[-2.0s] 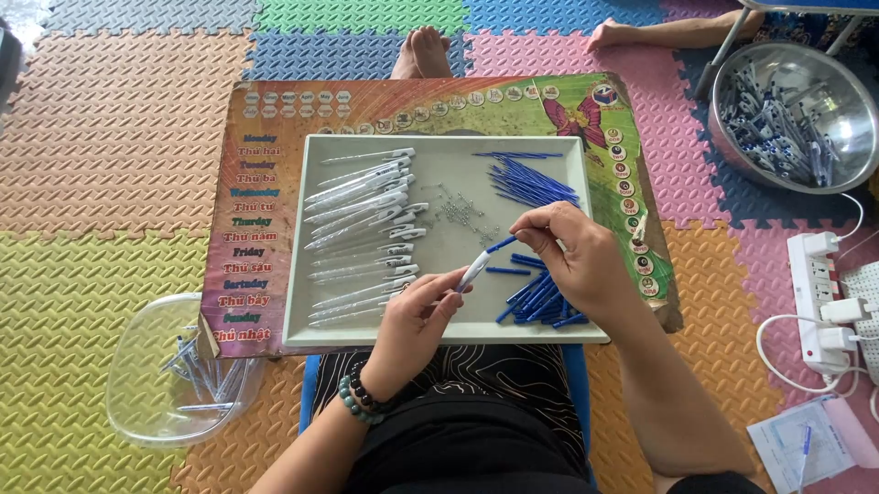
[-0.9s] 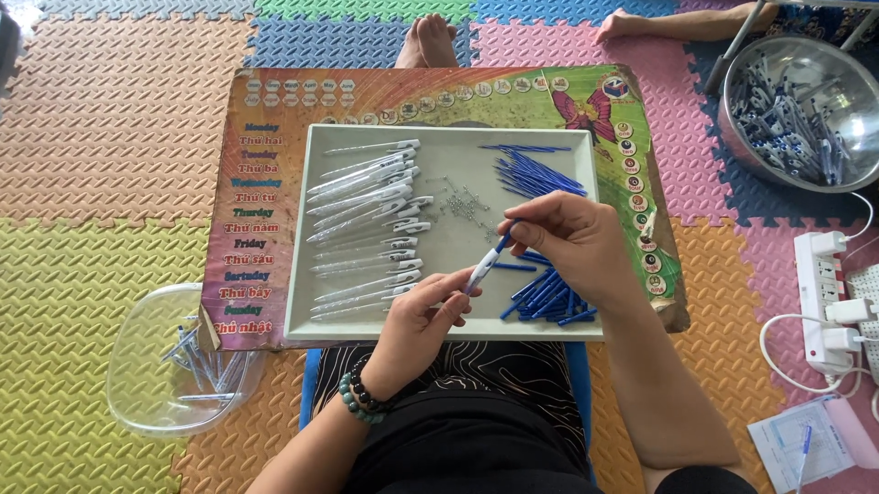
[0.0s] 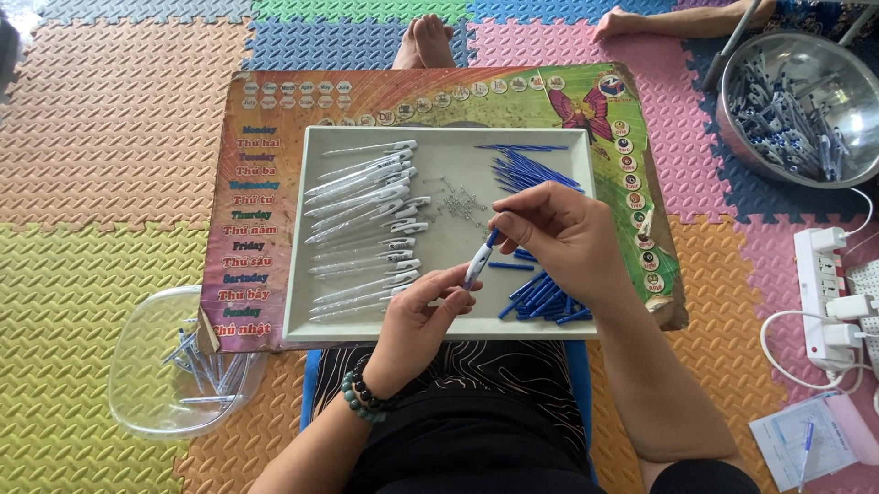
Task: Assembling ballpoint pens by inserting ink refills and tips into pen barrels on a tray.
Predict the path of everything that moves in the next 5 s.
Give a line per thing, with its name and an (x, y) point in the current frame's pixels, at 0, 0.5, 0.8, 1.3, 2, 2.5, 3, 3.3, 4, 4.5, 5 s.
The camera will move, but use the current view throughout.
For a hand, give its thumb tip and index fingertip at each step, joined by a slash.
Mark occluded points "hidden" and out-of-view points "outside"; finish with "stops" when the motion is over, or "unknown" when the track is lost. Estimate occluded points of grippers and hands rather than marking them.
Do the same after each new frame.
clear pen barrel with white clip: (475, 268) (478, 271) (478, 269) (476, 270) (258, 309) (151, 329) (166, 348) hidden hidden hidden hidden
clear pen barrel with white clip: hidden hidden hidden hidden hidden hidden hidden hidden (392, 264) (473, 272) (469, 265)
tiny metal spring: hidden hidden hidden hidden hidden hidden (498, 212) (500, 221) (496, 228) (492, 233) hidden
left hand: (464, 292)/(473, 260) (466, 295)/(476, 264) (464, 294)/(474, 265) (463, 297)/(474, 267) (312, 282)/(306, 252) (144, 355)/(142, 339) (156, 375)/(151, 355) (235, 286)/(232, 269) (378, 279)/(385, 262) (462, 293)/(468, 269) (457, 288)/(466, 264)
right hand: (504, 220)/(498, 208) (501, 237)/(507, 222) (504, 237)/(500, 226) (499, 243)/(499, 242) (539, 196)/(541, 188) (513, 229)/(493, 215) (506, 222)/(502, 211) (505, 215)/(505, 214) (531, 212)/(523, 196) (505, 237)/(506, 224) (510, 238)/(507, 226)

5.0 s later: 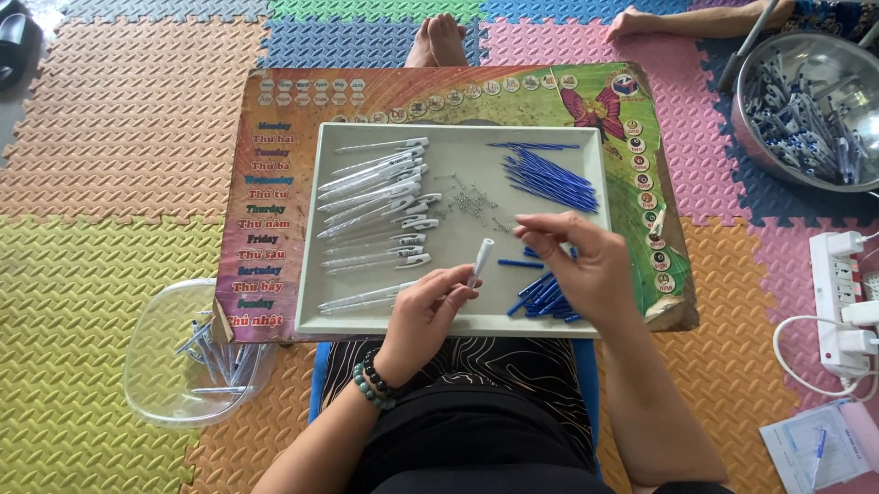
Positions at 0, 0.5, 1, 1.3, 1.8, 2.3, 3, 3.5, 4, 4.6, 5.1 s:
clear pen barrel with white clip: (478, 265) (460, 263) (470, 259) (479, 267) (489, 274) (469, 257) (482, 264) (487, 272) (485, 266) stops
thin blue ink refill: hidden hidden (548, 209) (555, 221) (519, 245) (466, 266) hidden hidden hidden hidden hidden
short blue pen plunger: (521, 263) (521, 263) (521, 263) (521, 263) (521, 263) (514, 258) (521, 243) (525, 243) (511, 233) (499, 222) (494, 233)
left hand: (466, 288)/(475, 264) (455, 290)/(459, 256) (458, 290)/(466, 254) (463, 294)/(478, 262) (468, 299)/(487, 269) (453, 289)/(466, 255) (461, 292)/(480, 260) (464, 298)/(485, 268) (463, 295)/(480, 265) stops
right hand: (520, 239)/(517, 227) (579, 212)/(584, 204) (579, 207)/(581, 207) (611, 196)/(601, 206) (534, 215)/(519, 218) (515, 263)/(517, 255) (531, 244)/(523, 243) (531, 235)/(526, 225) (522, 217)/(512, 212) (498, 218)/(495, 197) (499, 222)/(497, 208)

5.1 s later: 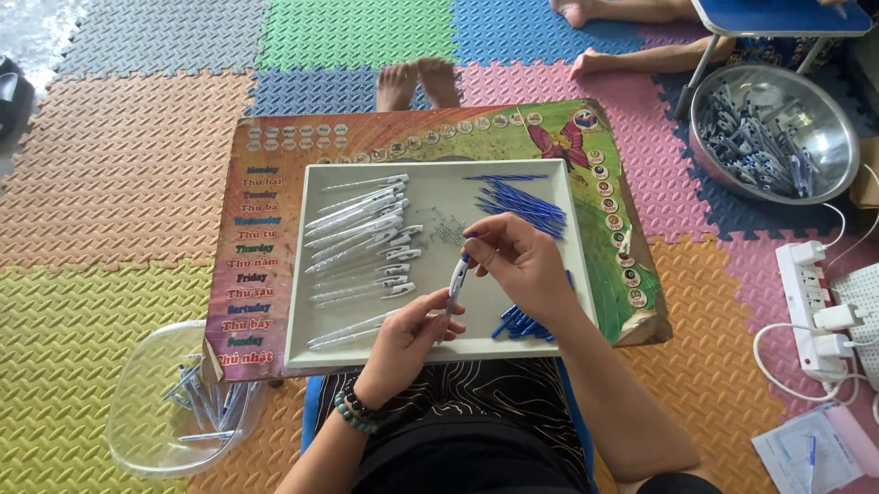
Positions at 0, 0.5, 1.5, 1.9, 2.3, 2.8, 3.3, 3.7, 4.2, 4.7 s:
clear pen barrel with white clip: (456, 285) (455, 284) (458, 282) (461, 283) (465, 287) (463, 286) (465, 288) (468, 288) (467, 287) (179, 292)
left hand: (442, 318)/(452, 286) (442, 316)/(453, 286) (443, 320)/(457, 291) (444, 321)/(459, 293) (444, 320)/(456, 290) (443, 321)/(457, 290) (445, 321)/(458, 294) (446, 320)/(460, 292) (446, 320)/(461, 293) (200, 337)/(182, 304)
right hand: (471, 246)/(468, 233) (475, 244)/(468, 233) (476, 256)/(473, 246) (481, 254)/(476, 250) (480, 251)/(486, 259) (480, 252)/(481, 258) (481, 254)/(480, 260) (485, 247)/(493, 258) (484, 252)/(494, 259) (425, 299)/(419, 284)

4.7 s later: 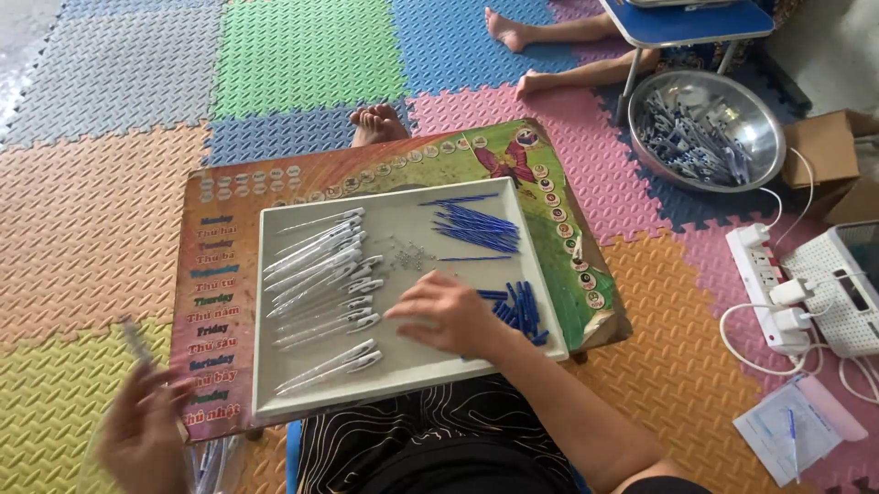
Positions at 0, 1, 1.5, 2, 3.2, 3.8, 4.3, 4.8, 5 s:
clear pen barrel with white clip: hidden hidden (337, 357) (355, 324) (412, 297) (421, 306) (409, 298) (418, 305) (424, 305)
thin blue ink refill: hidden hidden hidden hidden hidden hidden (467, 262) (467, 248) (437, 260)
tiny metal spring: hidden hidden hidden hidden (435, 245) (427, 276) hidden hidden hidden
left hand: (167, 394)/(145, 362) (325, 376)/(329, 358) (329, 370)/(333, 356) (357, 338)/(350, 313) (406, 328)/(407, 299) (413, 332)/(417, 302) (402, 327)/(408, 299) (410, 335)/(414, 297) (413, 337)/(418, 300)
right hand: (395, 331)/(389, 316) (469, 247)/(467, 238) (423, 305)/(413, 281) (428, 272)/(425, 264) (444, 256)/(443, 241) (434, 279)/(433, 267) (481, 252)/(478, 250) (477, 257)/(476, 247) (450, 279)/(449, 267)

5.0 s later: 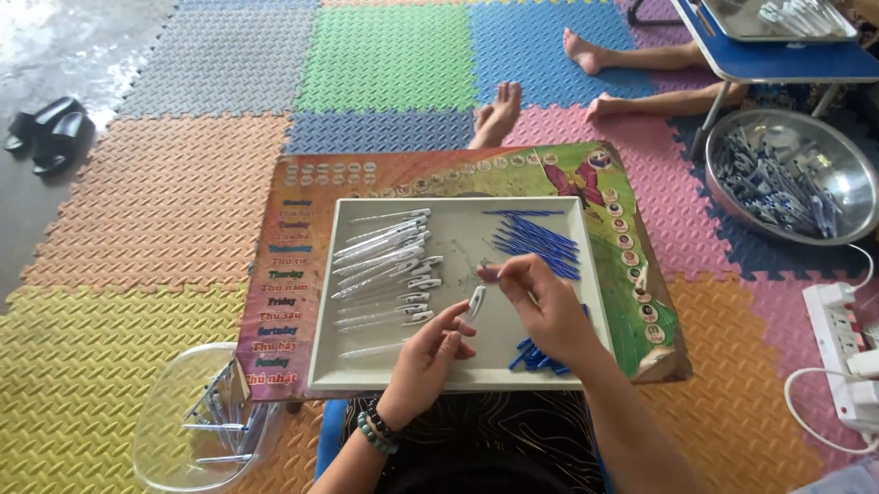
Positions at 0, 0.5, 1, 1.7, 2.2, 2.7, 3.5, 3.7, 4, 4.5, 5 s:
clear pen barrel with white clip: (471, 310) (471, 314) (475, 317) (459, 314) (464, 310) (470, 307) (475, 313) (474, 312) (477, 312) (448, 302) (472, 313)
thin blue ink refill: (492, 268) (504, 298) (510, 301) (531, 273) (525, 274) (512, 274) (504, 273) (503, 274) (498, 287) (483, 305) (469, 321)
left hand: (457, 339)/(466, 305) (455, 339)/(468, 307) (465, 345)/(471, 310) (451, 337)/(460, 309) (452, 329)/(462, 305) (456, 326)/(467, 302) (462, 327)/(474, 305) (462, 329)/(473, 306) (462, 330)/(474, 308) (444, 322)/(452, 299) (467, 339)/(469, 306)
right hand: (502, 287)/(503, 275) (498, 305)/(496, 294) (502, 304)/(501, 295) (542, 274)/(544, 265) (533, 266)/(538, 268) (522, 265)/(523, 258) (519, 253)/(515, 249) (522, 252)/(516, 250) (506, 271)/(504, 267) (532, 275)/(529, 269) (535, 304)/(537, 294)

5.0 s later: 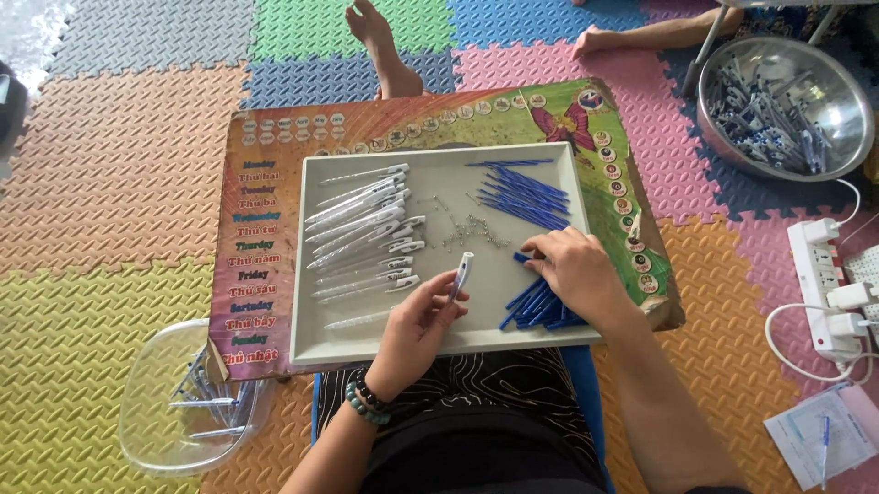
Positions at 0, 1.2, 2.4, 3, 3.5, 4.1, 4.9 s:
short blue pen plunger: (525, 258) (495, 243) (478, 259) hidden hidden hidden hidden
clear pen barrel with white clip: (365, 320) (365, 320) (365, 320) (365, 320) (365, 320) (411, 293) (456, 291)
tiny metal spring: hidden hidden hidden hidden (499, 241) (511, 247) (475, 279)
left hand: (454, 306)/(455, 271) (444, 305)/(464, 280) (443, 308)/(460, 282) (278, 345)/(247, 300) (156, 375)/(119, 363) (399, 312)/(417, 291) (446, 309)/(454, 291)
right hand: (524, 265)/(525, 254) (500, 250)/(503, 222) (491, 256)/(486, 259) (515, 246)/(516, 240) (506, 243)/(510, 237) (516, 249)/(518, 246) (476, 274)/(477, 272)

